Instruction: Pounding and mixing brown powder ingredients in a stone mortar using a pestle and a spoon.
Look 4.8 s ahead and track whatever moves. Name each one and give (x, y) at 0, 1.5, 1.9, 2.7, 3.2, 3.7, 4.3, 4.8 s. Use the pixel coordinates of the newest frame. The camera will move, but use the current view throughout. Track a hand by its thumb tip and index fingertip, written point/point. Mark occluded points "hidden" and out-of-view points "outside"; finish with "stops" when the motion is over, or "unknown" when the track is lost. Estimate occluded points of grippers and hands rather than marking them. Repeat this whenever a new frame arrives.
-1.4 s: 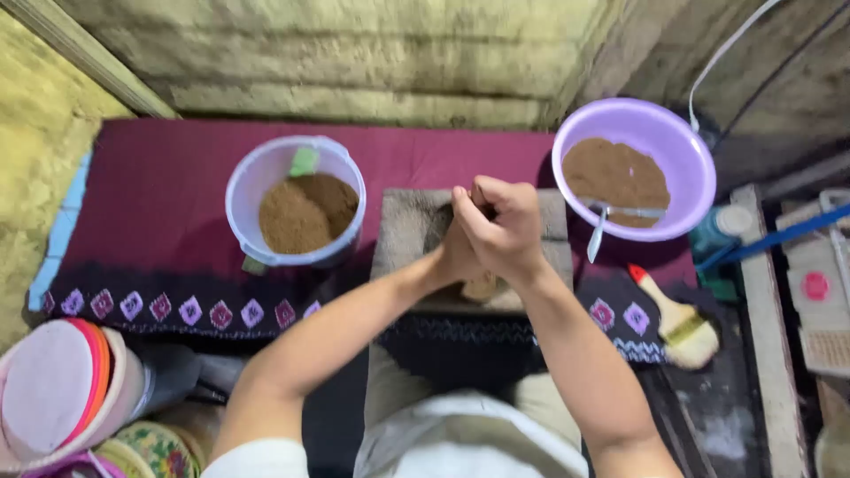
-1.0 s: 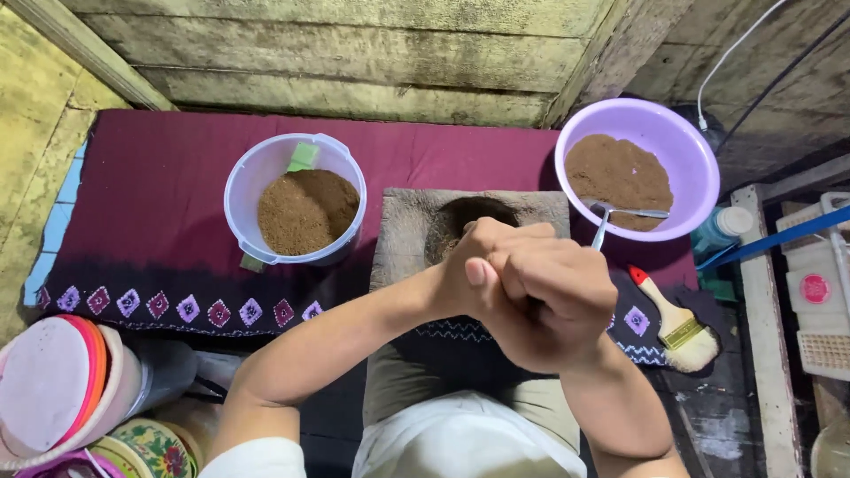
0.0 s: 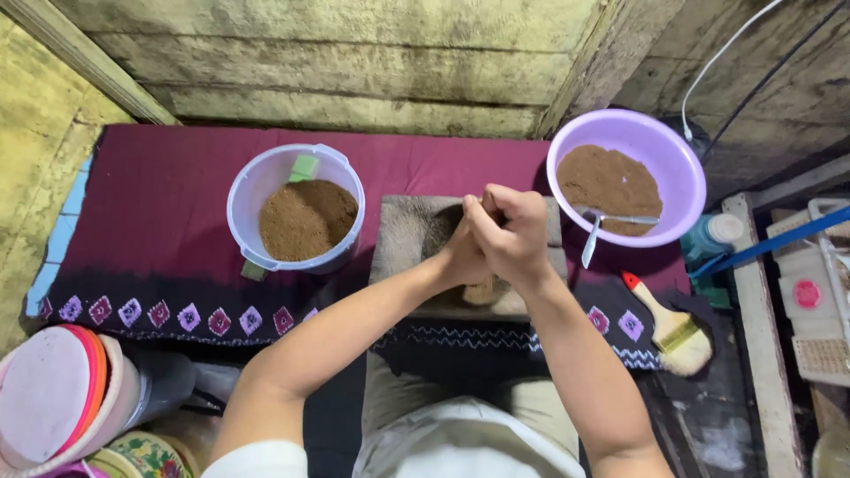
dark gray pestle: (489, 219) (478, 259) (507, 291) (517, 301) (485, 288) (478, 282) (532, 336) (513, 322)
left hand: (542, 272)/(534, 239) (445, 226)/(433, 212) stops
right hand: (472, 197)/(499, 232) (476, 237)/(496, 272) (531, 313)/(537, 365) (566, 332)/(580, 378) (495, 267)/(508, 282) (484, 266)/(505, 304) (475, 283)/(495, 312) (577, 390)/(590, 383)

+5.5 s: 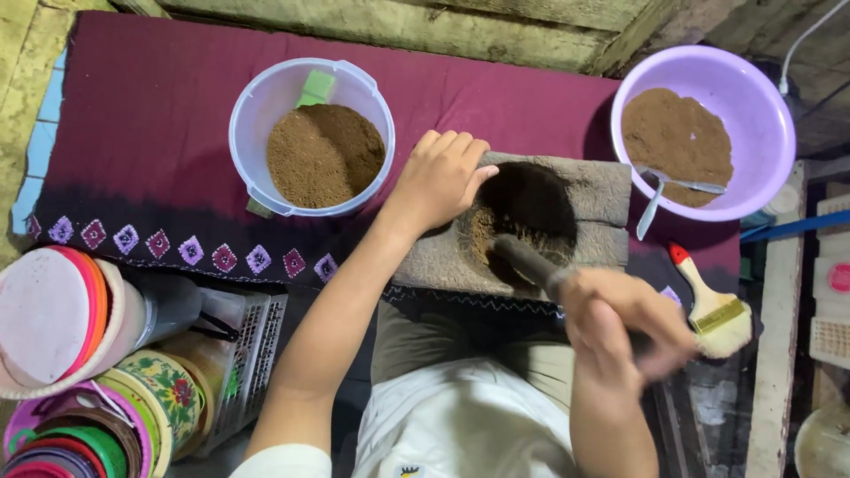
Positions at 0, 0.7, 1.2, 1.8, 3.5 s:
dark gray pestle: (564, 285) (545, 248) (543, 237) (594, 278) (550, 240)
right hand: (600, 310)/(599, 349) (589, 256)/(600, 269) (562, 213)/(573, 256) (556, 226)/(566, 268) (548, 223)/(562, 264)

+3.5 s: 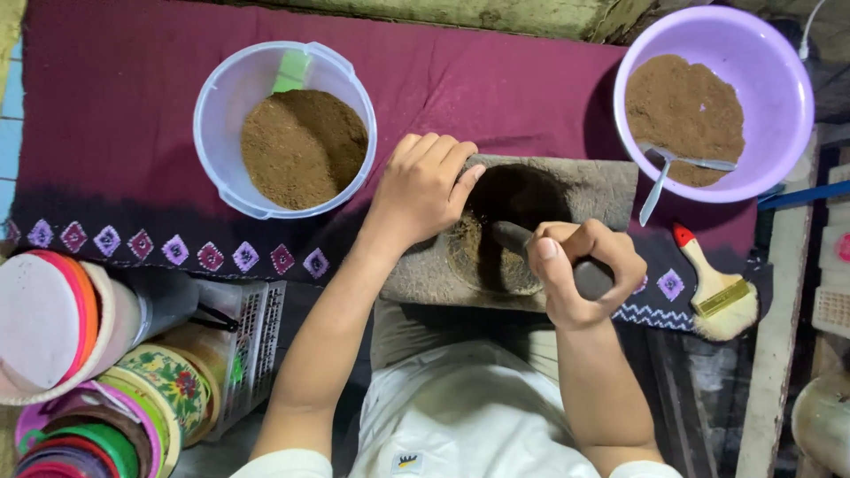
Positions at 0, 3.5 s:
dark gray pestle: (542, 252) (648, 358)
right hand: (540, 234)/(555, 277) outside

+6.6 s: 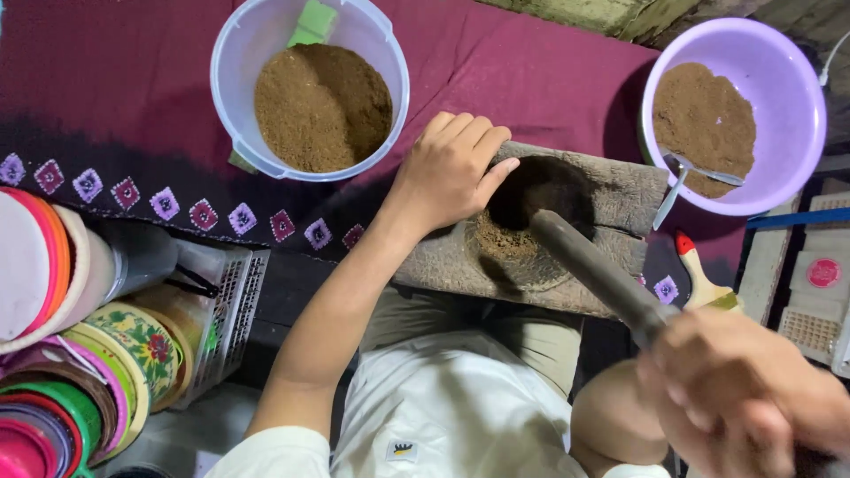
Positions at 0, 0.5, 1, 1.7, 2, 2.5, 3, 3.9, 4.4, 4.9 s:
dark gray pestle: (655, 324) (586, 258) (623, 294) (626, 310) (556, 255) (597, 319) (563, 274) (567, 272) (690, 346) (577, 270)
left hand: (517, 162)/(505, 139) (522, 156)/(508, 133) (519, 166)/(507, 143) (517, 180)/(504, 152) (514, 175)/(499, 150) (515, 176)/(496, 155) (518, 172)/(502, 150) stops
right hand: (718, 375)/(699, 407) (603, 243)/(619, 283) (715, 329)/(731, 360) (686, 329)/(708, 381) (579, 255)/(595, 287) (646, 372)/(641, 401) (573, 278)/(597, 307) (565, 259)/(573, 296) (761, 400)/(821, 433) (574, 249)/(587, 290)

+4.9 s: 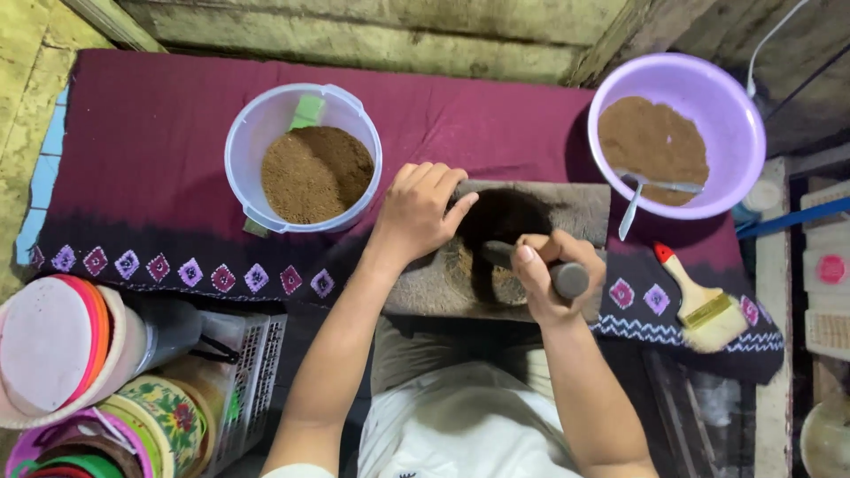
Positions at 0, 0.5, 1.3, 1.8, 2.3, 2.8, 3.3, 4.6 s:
dark gray pestle: (529, 263) (588, 324) (582, 310) (536, 271) (535, 254) (534, 220) (532, 215) (554, 236)
left hand: (477, 195)/(464, 178) (475, 196)/(463, 181) (473, 200)/(461, 182) (474, 194)/(463, 178) (478, 195)/(466, 179) (571, 242)/(544, 225) (606, 178)/(569, 212) (603, 195)/(571, 239)
right hand: (522, 245)/(541, 279) (635, 356)/(638, 374) (606, 321)/(620, 332) (559, 265)/(569, 296) (523, 232)/(550, 263) (612, 178)/(538, 106) (546, 183)/(551, 181) (550, 189)/(554, 181)

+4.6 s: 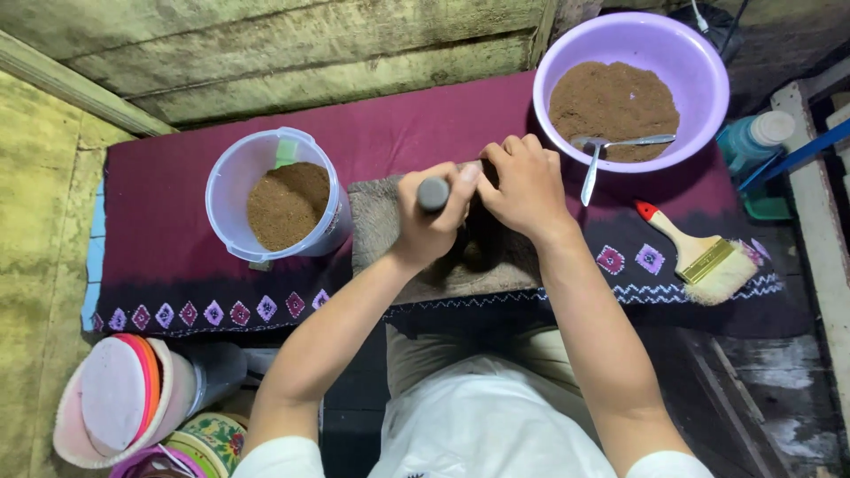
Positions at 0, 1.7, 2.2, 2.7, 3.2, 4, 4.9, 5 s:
dark gray pestle: (441, 212) (453, 263) (424, 256) (425, 272) (445, 264) (458, 221) (416, 232) (395, 236)
left hand: (474, 166)/(458, 211) (489, 255)/(462, 286) (431, 235)/(421, 277) (415, 287)/(405, 317) (466, 244)/(453, 285) (483, 195)/(457, 236) (443, 195)/(435, 242) (428, 202)/(418, 250)

